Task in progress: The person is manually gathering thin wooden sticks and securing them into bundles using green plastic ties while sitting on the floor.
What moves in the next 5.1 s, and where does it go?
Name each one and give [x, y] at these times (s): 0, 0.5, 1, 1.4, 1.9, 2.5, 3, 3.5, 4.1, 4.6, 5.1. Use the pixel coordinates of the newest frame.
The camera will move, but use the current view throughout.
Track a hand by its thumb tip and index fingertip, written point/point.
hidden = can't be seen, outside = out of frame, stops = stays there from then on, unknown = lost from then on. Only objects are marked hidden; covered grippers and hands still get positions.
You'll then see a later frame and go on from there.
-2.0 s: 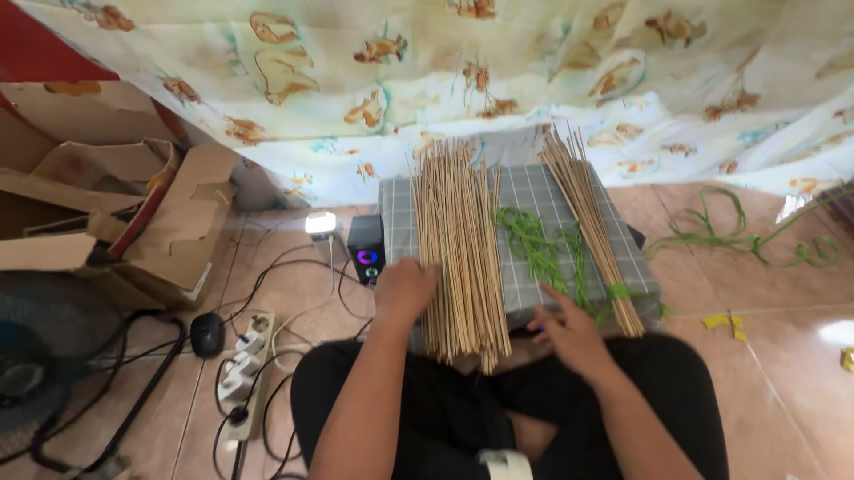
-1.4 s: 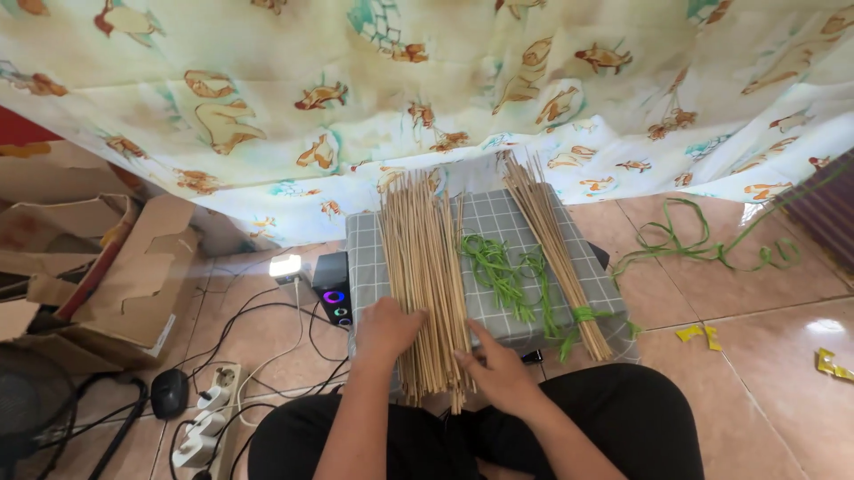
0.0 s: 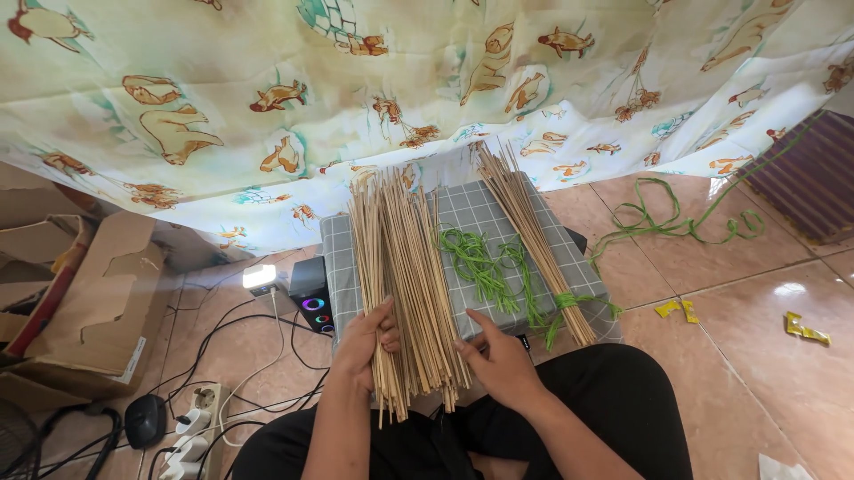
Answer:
bundle of thin wooden sticks: [374, 285] [463, 244] [344, 187] [365, 207] [319, 206] [319, 210] [343, 213] [338, 210] [352, 211] stops
left hand: [387, 299]/[385, 313] [470, 365]/[470, 338] [382, 292]/[386, 279] [376, 285]/[383, 289] [368, 289]/[376, 280] [368, 289]/[378, 280] [372, 289]/[379, 282] [370, 290]/[375, 281] [371, 284]/[380, 302] stops
right hand: [461, 346]/[470, 311] [445, 281]/[441, 238] [508, 327]/[511, 339] [500, 360]/[500, 357] [493, 351]/[498, 348] [500, 359]/[505, 359] [502, 356]/[508, 353] [509, 362]/[509, 351] [523, 368]/[520, 348] [530, 363]/[525, 342] [526, 351]/[528, 337]

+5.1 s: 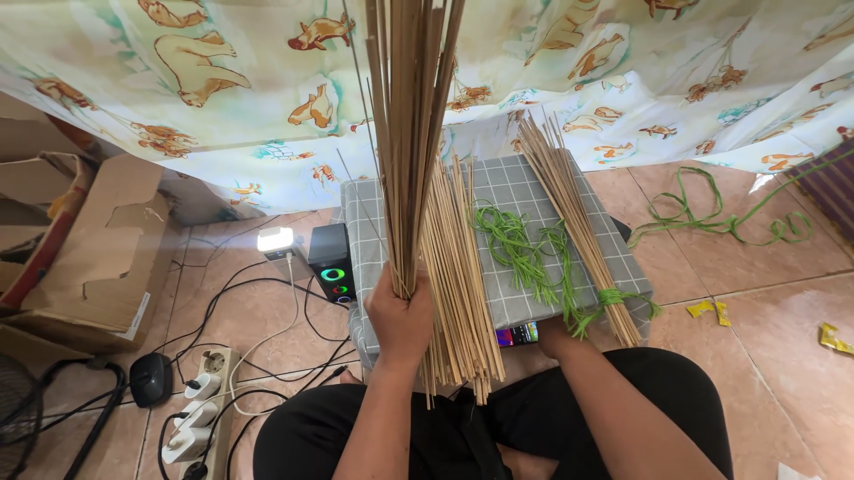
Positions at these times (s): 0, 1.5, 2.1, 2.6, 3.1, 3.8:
bundle of thin wooden sticks: [404, 180] [386, 172] [395, 176] [381, 180] [351, 182] [392, 216]
left hand: [414, 264]/[418, 288] [412, 267]/[412, 258] [416, 267]/[419, 260] [411, 264]/[419, 257] [424, 276]/[428, 270] [442, 296]/[446, 296]
right hand: [543, 338]/[545, 324] [527, 362]/[536, 341] [530, 352]/[538, 333] [537, 367]/[535, 352] [489, 340]/[501, 313] [479, 335]/[494, 298]

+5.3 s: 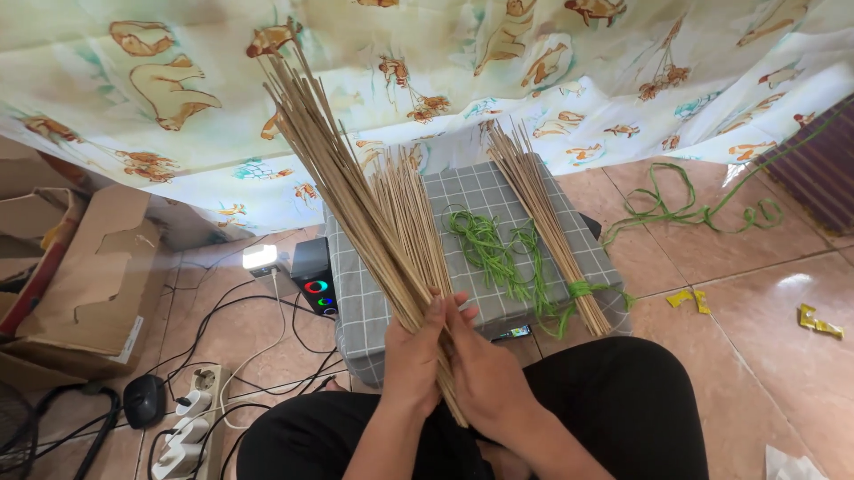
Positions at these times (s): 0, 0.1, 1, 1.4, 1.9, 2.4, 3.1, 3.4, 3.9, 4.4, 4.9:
bundle of thin wooden sticks: [374, 247] [371, 246] [328, 213] [268, 220] [328, 197] [361, 234] [376, 246] [386, 236] [418, 220] [385, 187] [336, 208]
green plastic tie: [532, 259] [532, 259] [532, 259] [532, 259] [532, 259] [532, 259] [532, 259] [532, 259] [537, 250] [595, 219] [611, 290]
left hand: [439, 303]/[443, 290] [437, 305]/[445, 294] [432, 300]/[428, 284] [376, 275]/[372, 273] [392, 275]/[391, 272] [413, 301]/[412, 295] [421, 312]/[423, 295] [427, 310]/[429, 295] [474, 302]/[468, 276] [414, 281]/[410, 283] [361, 303]/[361, 310]
right hand: [457, 360]/[446, 296] [451, 362]/[442, 302] [446, 364]/[451, 312] [474, 333]/[485, 316] [469, 347]/[472, 315] [476, 331]/[478, 304] [503, 305]/[506, 286] [529, 254]/[514, 226] [545, 214]/[539, 198] [675, 190]/[671, 163] unknown

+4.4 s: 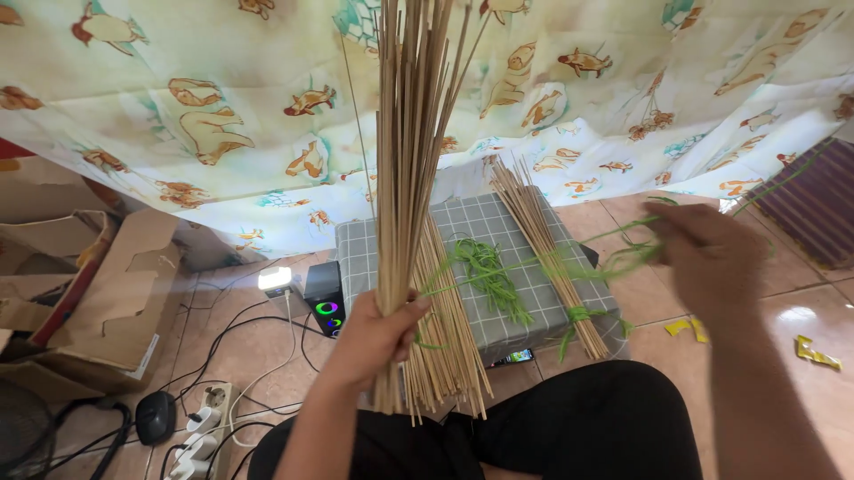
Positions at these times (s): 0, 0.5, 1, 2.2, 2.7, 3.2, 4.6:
bundle of thin wooden sticks: [400, 220] [356, 238] [314, 236] [420, 253] [585, 236] [624, 249] [602, 255]
green plastic tie: [587, 253] [604, 318] [541, 355] [555, 366] [525, 327] [539, 321] [536, 334]
left hand: [424, 305]/[420, 308] [375, 326]/[375, 332] [352, 327]/[350, 335] [486, 334]/[489, 336] [334, 345]/[321, 350] [342, 327]/[331, 349] [340, 333]/[331, 351]

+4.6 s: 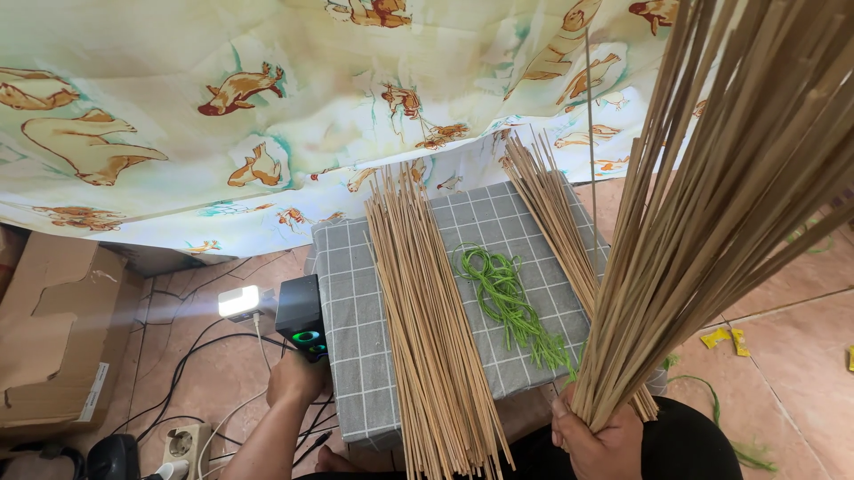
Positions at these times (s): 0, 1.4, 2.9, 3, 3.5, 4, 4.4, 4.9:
bundle of thin wooden sticks: [660, 280] [306, 261] outside outside outside outside outside outside
green plastic tie: [568, 373] [575, 382] outside [665, 444] outside outside [516, 409] outside
left hand: [327, 362]/[317, 383] [393, 342]/[389, 333] outside outside outside outside outside outside
right hand: [562, 412]/[563, 405] [552, 405]/[540, 410] outside/[534, 446] outside/[564, 427] outside outside outside/[577, 409] outside

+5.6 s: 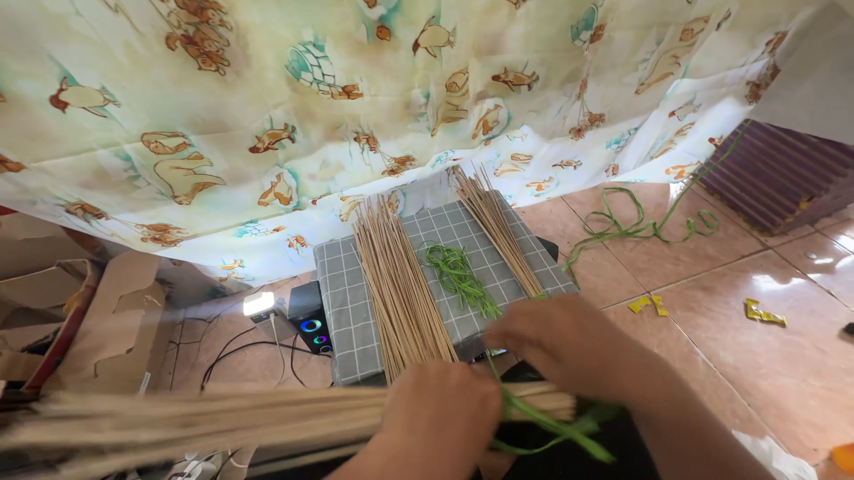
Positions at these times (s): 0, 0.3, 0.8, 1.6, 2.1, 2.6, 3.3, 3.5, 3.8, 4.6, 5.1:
bundle of thin wooden sticks: [307, 416] [284, 415] [278, 422] [310, 450] [292, 470] [310, 467] [437, 424] [445, 414] [449, 410] [460, 422] [460, 429]
green plastic tie: [534, 416] [477, 372] [466, 382] [482, 380] [473, 386] [458, 402] [461, 331] [449, 316] [450, 317] [440, 309] [441, 328]
left hand: [485, 463]/[463, 407] [432, 365]/[423, 368] [421, 376]/[411, 379] [442, 390]/[429, 381] [425, 402]/[415, 398] [439, 412]/[412, 398] [452, 311]/[471, 333] [436, 308]/[452, 300] [419, 312]/[441, 319] [479, 337]/[485, 309] [459, 323]/[474, 303]
right hand: [507, 347]/[494, 340] [505, 451]/[506, 445] [484, 462]/[498, 445] [471, 392]/[455, 383] [454, 373]/[446, 377] [445, 350]/[432, 351] [467, 352]/[468, 354] [469, 337]/[466, 344] [482, 315]/[467, 317] [461, 322]/[448, 331] [465, 340]/[462, 324]

